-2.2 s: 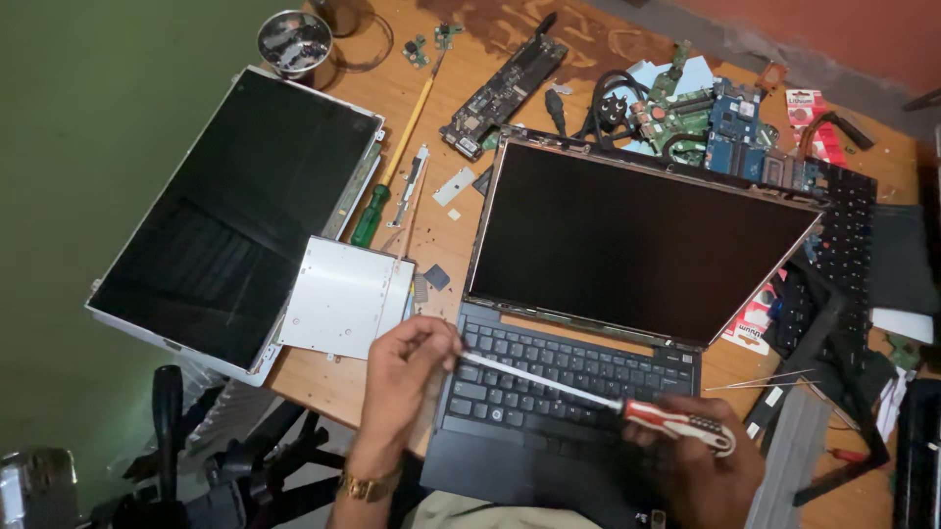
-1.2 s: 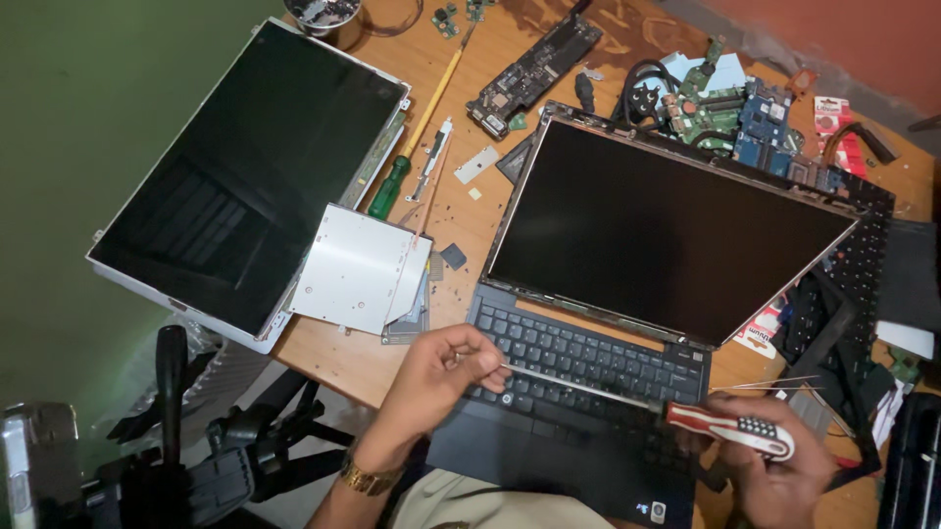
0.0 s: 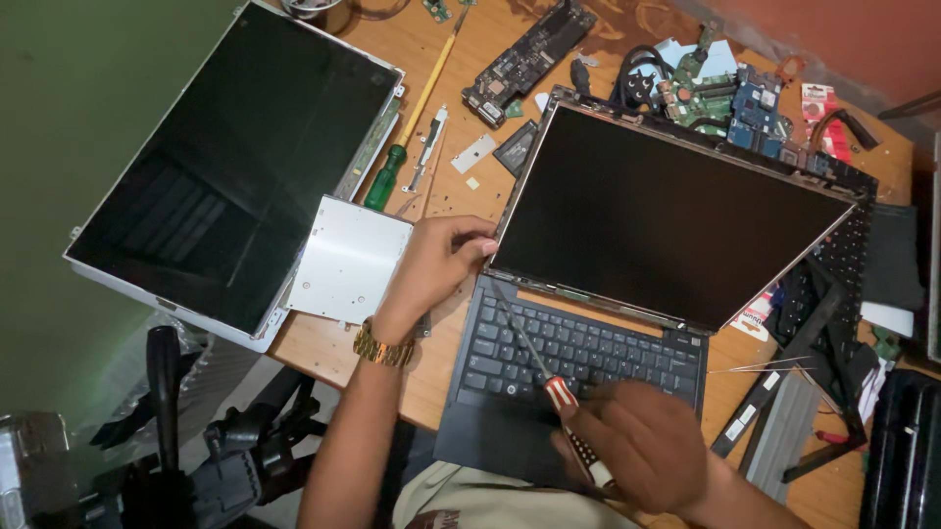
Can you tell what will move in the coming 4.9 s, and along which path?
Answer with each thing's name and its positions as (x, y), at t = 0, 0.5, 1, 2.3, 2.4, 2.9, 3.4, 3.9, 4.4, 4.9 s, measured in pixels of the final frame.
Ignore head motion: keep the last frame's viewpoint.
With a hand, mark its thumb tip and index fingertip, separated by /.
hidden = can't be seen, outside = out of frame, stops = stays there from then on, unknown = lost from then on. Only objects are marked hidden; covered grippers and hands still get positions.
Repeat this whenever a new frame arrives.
screwdriver with red and white flag-pattern handle: (557, 389) (543, 374) (525, 366) (474, 368) (474, 375) (468, 374) (479, 383) stops
right hand: (556, 426)/(571, 406) (541, 412)/(553, 390) (533, 431)/(523, 384) (467, 444)/(463, 414) (493, 437)/(457, 416) (465, 431)/(469, 417) (474, 440)/(446, 434) (484, 438)/(485, 420) (483, 442)/(471, 406) (470, 444)/(460, 426)

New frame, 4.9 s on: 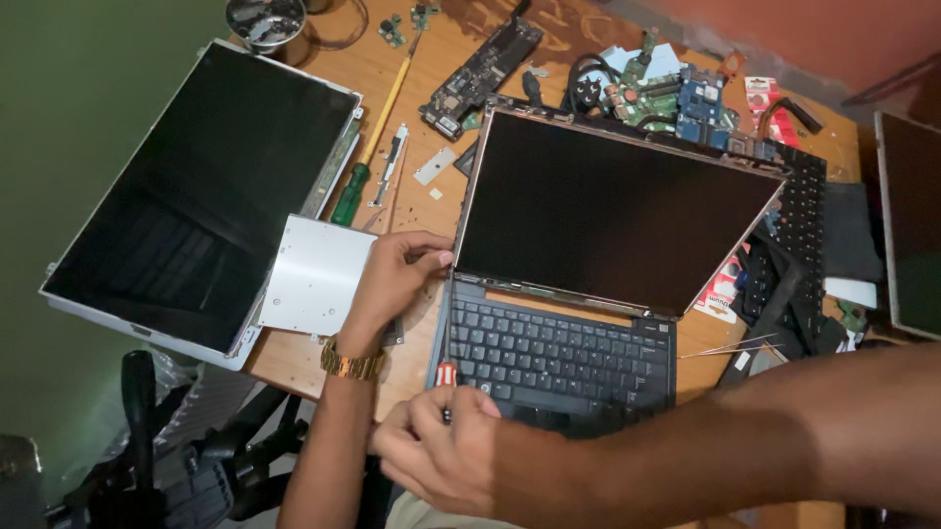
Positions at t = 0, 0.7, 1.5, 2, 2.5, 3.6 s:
screwdriver with red and white flag-pattern handle: (447, 375) (451, 364) (449, 360) (448, 371) (452, 366) (472, 357)
right hand: (442, 437)/(431, 421) (445, 425)/(446, 398) (493, 381)/(454, 364) (456, 444)/(437, 406) (459, 414)/(463, 388) (493, 391)/(498, 381)

